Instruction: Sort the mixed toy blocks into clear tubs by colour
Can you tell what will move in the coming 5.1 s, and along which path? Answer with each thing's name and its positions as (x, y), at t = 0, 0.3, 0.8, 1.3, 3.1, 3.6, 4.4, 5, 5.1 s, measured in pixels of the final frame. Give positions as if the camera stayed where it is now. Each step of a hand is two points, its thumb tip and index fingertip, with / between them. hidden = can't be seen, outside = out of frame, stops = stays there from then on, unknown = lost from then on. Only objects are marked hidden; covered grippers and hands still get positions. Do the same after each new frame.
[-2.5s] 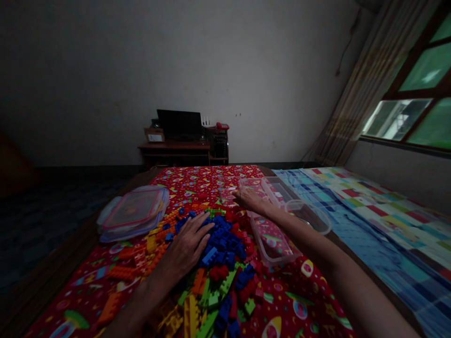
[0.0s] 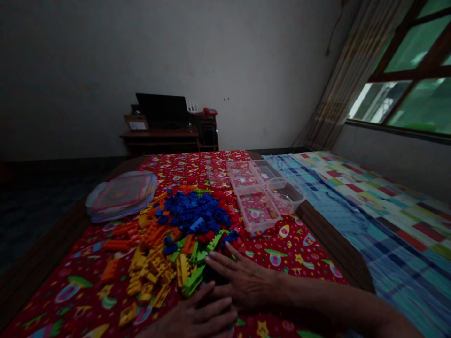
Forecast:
pile of mixed colourful toy blocks: (180, 244) (179, 231) (181, 232) (182, 236) (192, 244) (192, 243) (194, 245) (187, 239) (189, 239)
right hand: (225, 308)/(209, 291) (210, 258)/(195, 246) (197, 206)/(191, 199) (207, 204)/(208, 195) (178, 179)/(180, 185) (205, 173)/(205, 184) (190, 203)/(192, 195) (223, 266)/(200, 242) (219, 266)/(197, 248)

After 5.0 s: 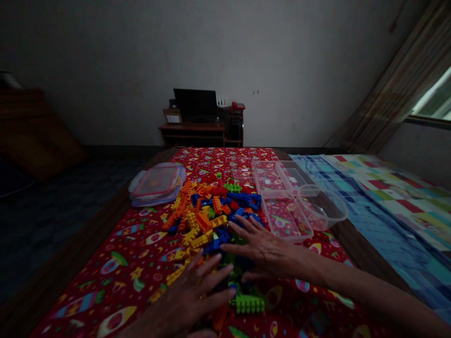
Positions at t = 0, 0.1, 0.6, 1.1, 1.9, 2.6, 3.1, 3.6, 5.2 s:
pile of mixed colourful toy blocks: (210, 239) (212, 239) (214, 236) (210, 220) (209, 236) (213, 238) (212, 244) (219, 243) (205, 236)
left hand: (210, 325)/(233, 293) (213, 327)/(237, 298) (204, 254)/(218, 242) (204, 273)/(220, 269) (170, 237)/(167, 216) (163, 216)/(164, 202) (175, 207)/(167, 195) (210, 187)/(209, 174) (216, 254)/(223, 239)
right hand: (243, 277)/(223, 247) (239, 274)/(219, 251) (241, 228)/(228, 209) (237, 261)/(220, 241) (209, 209)/(214, 198) (199, 178)/(207, 179) (196, 185)/(201, 198) (222, 171)/(224, 184) (236, 243)/(222, 221)

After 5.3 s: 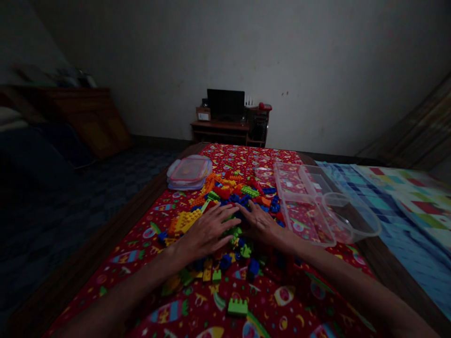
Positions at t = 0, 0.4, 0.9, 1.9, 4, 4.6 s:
pile of mixed colourful toy blocks: (225, 223) (224, 229) (227, 214) (227, 227) (233, 231) (242, 232)
left hand: (231, 235)/(241, 224) (188, 285)/(201, 256) (199, 253)/(207, 233) (169, 227)/(172, 208) (203, 197)/(195, 186) (251, 204)/(250, 180)
right hand: (245, 229)/(238, 205) (241, 222)/(234, 196) (230, 263)/(223, 258) (217, 179)/(216, 177) (203, 185)/(207, 186) (257, 184)/(251, 180)

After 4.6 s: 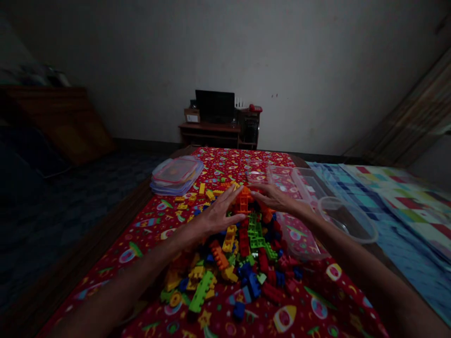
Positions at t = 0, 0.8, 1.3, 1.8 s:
pile of mixed colourful toy blocks: (236, 249) (233, 243) (234, 244) (228, 240)
left hand: (245, 216)/(243, 189) (211, 248)/(204, 217) (235, 215)/(243, 192) (199, 206)/(201, 198)
right hand: (250, 193)/(244, 188) (242, 212)/(237, 202) (267, 214)/(258, 200) (244, 243)/(240, 224)

